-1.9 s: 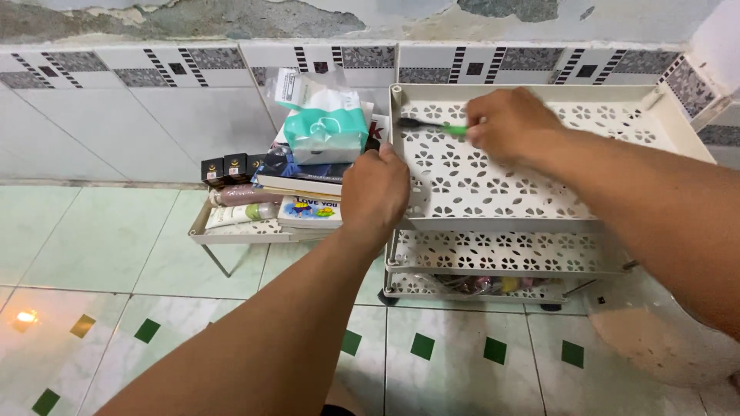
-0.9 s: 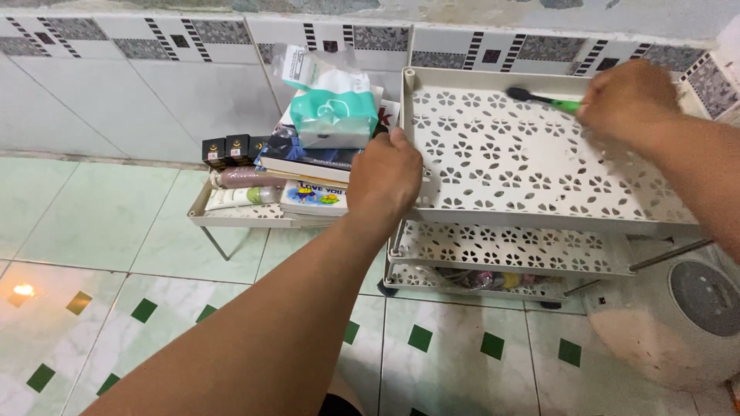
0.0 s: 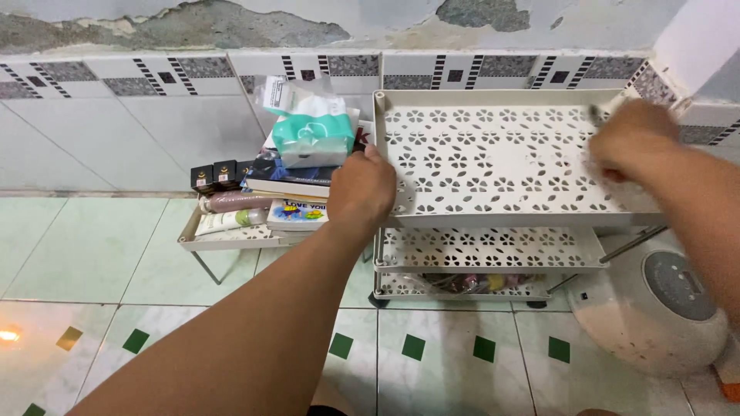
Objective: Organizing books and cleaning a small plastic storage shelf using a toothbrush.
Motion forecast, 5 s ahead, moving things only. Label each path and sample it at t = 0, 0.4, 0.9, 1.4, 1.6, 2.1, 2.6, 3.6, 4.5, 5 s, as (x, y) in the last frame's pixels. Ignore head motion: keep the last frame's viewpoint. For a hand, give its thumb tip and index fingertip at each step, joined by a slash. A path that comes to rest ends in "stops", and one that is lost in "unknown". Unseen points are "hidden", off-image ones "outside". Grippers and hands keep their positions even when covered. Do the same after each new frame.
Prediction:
green and black toothbrush: (604, 129) (605, 133) (549, 141) (528, 139) (520, 138) (558, 137) (592, 186) (542, 150) (583, 165) (584, 185)
white three-tier plastic shelf cart: (497, 191) (496, 190) (496, 191) (513, 190) (513, 190) (504, 195) stops
left hand: (370, 144)/(371, 165) (366, 145)/(368, 165) (365, 143)/(361, 163) (517, 126)/(524, 145) (532, 123)/(543, 141) (559, 139)/(541, 139) (580, 175)/(563, 171) (535, 145)/(523, 141) (575, 165)/(568, 160) (572, 175)/(566, 170)
right hand: (540, 143)/(559, 145) (596, 161)/(613, 159) (553, 165)/(563, 169) (521, 161)/(520, 158) (558, 139)/(553, 137) (668, 172)/(643, 170) (671, 178)/(644, 169) (670, 172)/(643, 168) (665, 172)/(642, 172) (668, 172)/(643, 179)

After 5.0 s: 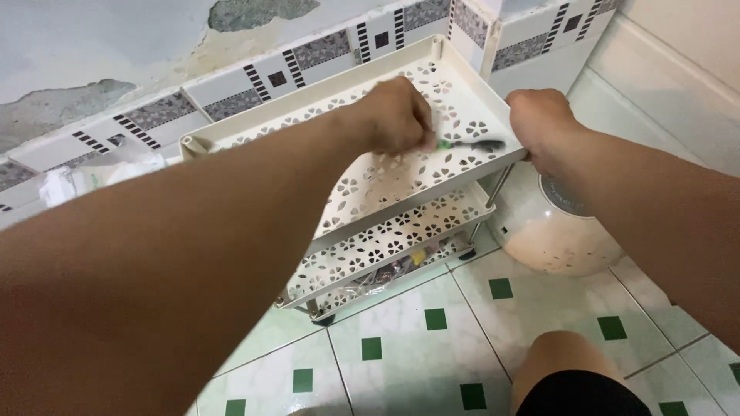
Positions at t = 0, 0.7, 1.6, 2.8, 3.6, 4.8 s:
green and black toothbrush: (442, 144) (407, 165) (360, 116) (325, 94) (382, 52) (352, 194)
white three-tier plastic shelf cart: (376, 185) (369, 190) (371, 190) (368, 191) (377, 175) (358, 181)
left hand: (426, 140)/(421, 136) (391, 155)/(389, 156) (366, 122)/(341, 141) (328, 92)/(301, 96) (381, 55)/(352, 60) (345, 196)/(325, 207)
right hand: (511, 100)/(497, 113) (510, 100)/(497, 112) (511, 104)/(499, 117) (507, 103)/(496, 116) (504, 95)/(488, 110) (503, 81)/(493, 96)

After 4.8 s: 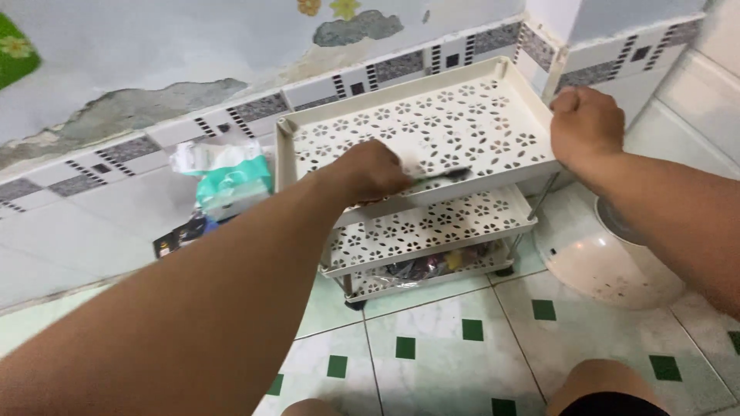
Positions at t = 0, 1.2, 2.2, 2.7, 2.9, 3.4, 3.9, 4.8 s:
green and black toothbrush: (414, 181) (474, 105) (467, 133) (478, 134) (484, 154) (441, 115) (425, 147) (368, 117)
white three-tier plastic shelf cart: (419, 173) (434, 173) (427, 178) stops
left hand: (408, 182)/(388, 191) (465, 102)/(454, 119) (466, 120)/(435, 139) (471, 153)/(450, 156) (476, 155)/(458, 150) (432, 141)/(419, 146) (405, 147)/(395, 145) (375, 134)/(354, 148)
right hand: (567, 93)/(555, 108) (566, 81)/(557, 99) (565, 83)/(552, 107) (582, 78)/(553, 105) (589, 73)/(554, 105) (586, 79)/(553, 108) stops

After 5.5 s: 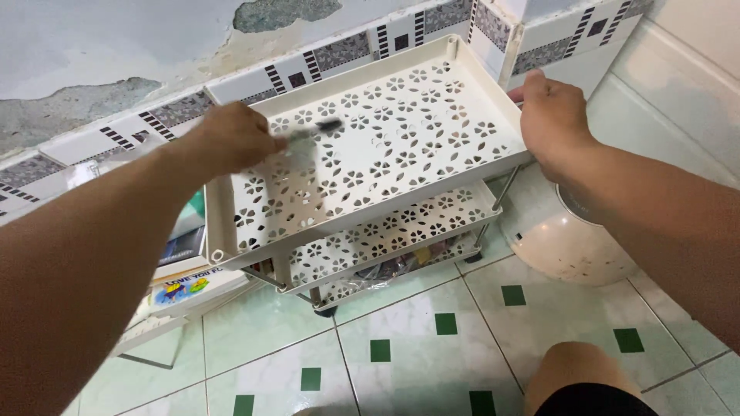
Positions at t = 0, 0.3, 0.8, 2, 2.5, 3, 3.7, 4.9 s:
green and black toothbrush: (287, 139) (290, 150) (322, 165) (336, 161) (382, 167) (358, 122) (348, 117) (440, 111)
white three-tier plastic shelf cart: (377, 183) (376, 183) (377, 186) (378, 186) (378, 185) (380, 187) (381, 187) (389, 174)
left hand: (282, 144)/(252, 160) (286, 143)/(269, 158) (307, 190)/(293, 198) (338, 149)/(308, 174) (376, 172)/(342, 179) (379, 140)/(335, 154) (371, 140)/(332, 165) (431, 116)/(406, 122)

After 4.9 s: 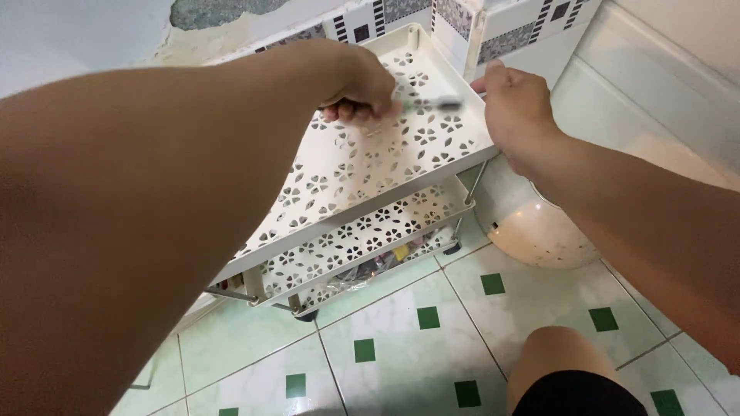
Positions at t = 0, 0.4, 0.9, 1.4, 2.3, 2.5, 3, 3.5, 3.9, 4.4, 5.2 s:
green and black toothbrush: (401, 106) (376, 73) (284, 188) (148, 86) (298, 142) (293, 199) (268, 170) (459, 52) (477, 62) (333, 155) (371, 158)
white three-tier plastic shelf cart: (356, 173) (356, 171) (348, 187) (321, 193) (333, 185) (331, 190) (339, 202) (344, 187) (366, 205) (356, 217) (363, 226)
left hand: (393, 112)/(367, 120) (365, 73)/(350, 82) (275, 191)/(263, 193) (156, 79)/(151, 111) (165, 209)/(183, 223) (148, 211)/(199, 231) (163, 231)/(209, 250) (157, 214)/(191, 234) (170, 241)/(215, 257) (156, 224)/(189, 247) (146, 239)/(185, 255)
right hand: (493, 65)/(471, 92) (494, 60)/(472, 90) (492, 68)/(471, 94) (425, 65)/(424, 62) (321, 144)/(319, 142) (309, 181)/(310, 183) (296, 178)/(300, 177) (460, 78)/(464, 85) (481, 98)/(489, 102) (366, 152)/(363, 152) (394, 164)/(397, 168)

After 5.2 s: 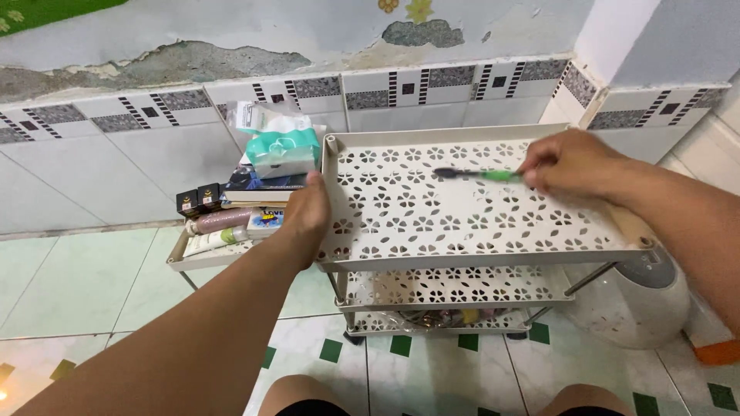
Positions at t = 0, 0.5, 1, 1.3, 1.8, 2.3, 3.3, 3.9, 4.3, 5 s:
green and black toothbrush: (499, 174) (456, 199) (393, 218) (397, 213) (398, 231) (402, 173) (356, 180) (346, 180) (416, 186) (439, 228)
left hand: (312, 173)/(319, 198) (279, 176)/(293, 207) (259, 200)/(271, 216) (263, 198)/(274, 213) (267, 199)/(285, 212) (302, 210)/(319, 221) (305, 211)/(318, 223) (304, 213)/(317, 224) (289, 212)/(306, 216) (323, 189)/(346, 202)
right hand: (520, 186)/(518, 190) (482, 200)/(480, 199) (423, 209)/(421, 212) (422, 204)/(419, 205) (424, 216)/(425, 219) (421, 181)/(422, 181) (374, 207)/(382, 220) (368, 206)/(374, 221) (420, 209)/(429, 216) (465, 214)/(483, 219)

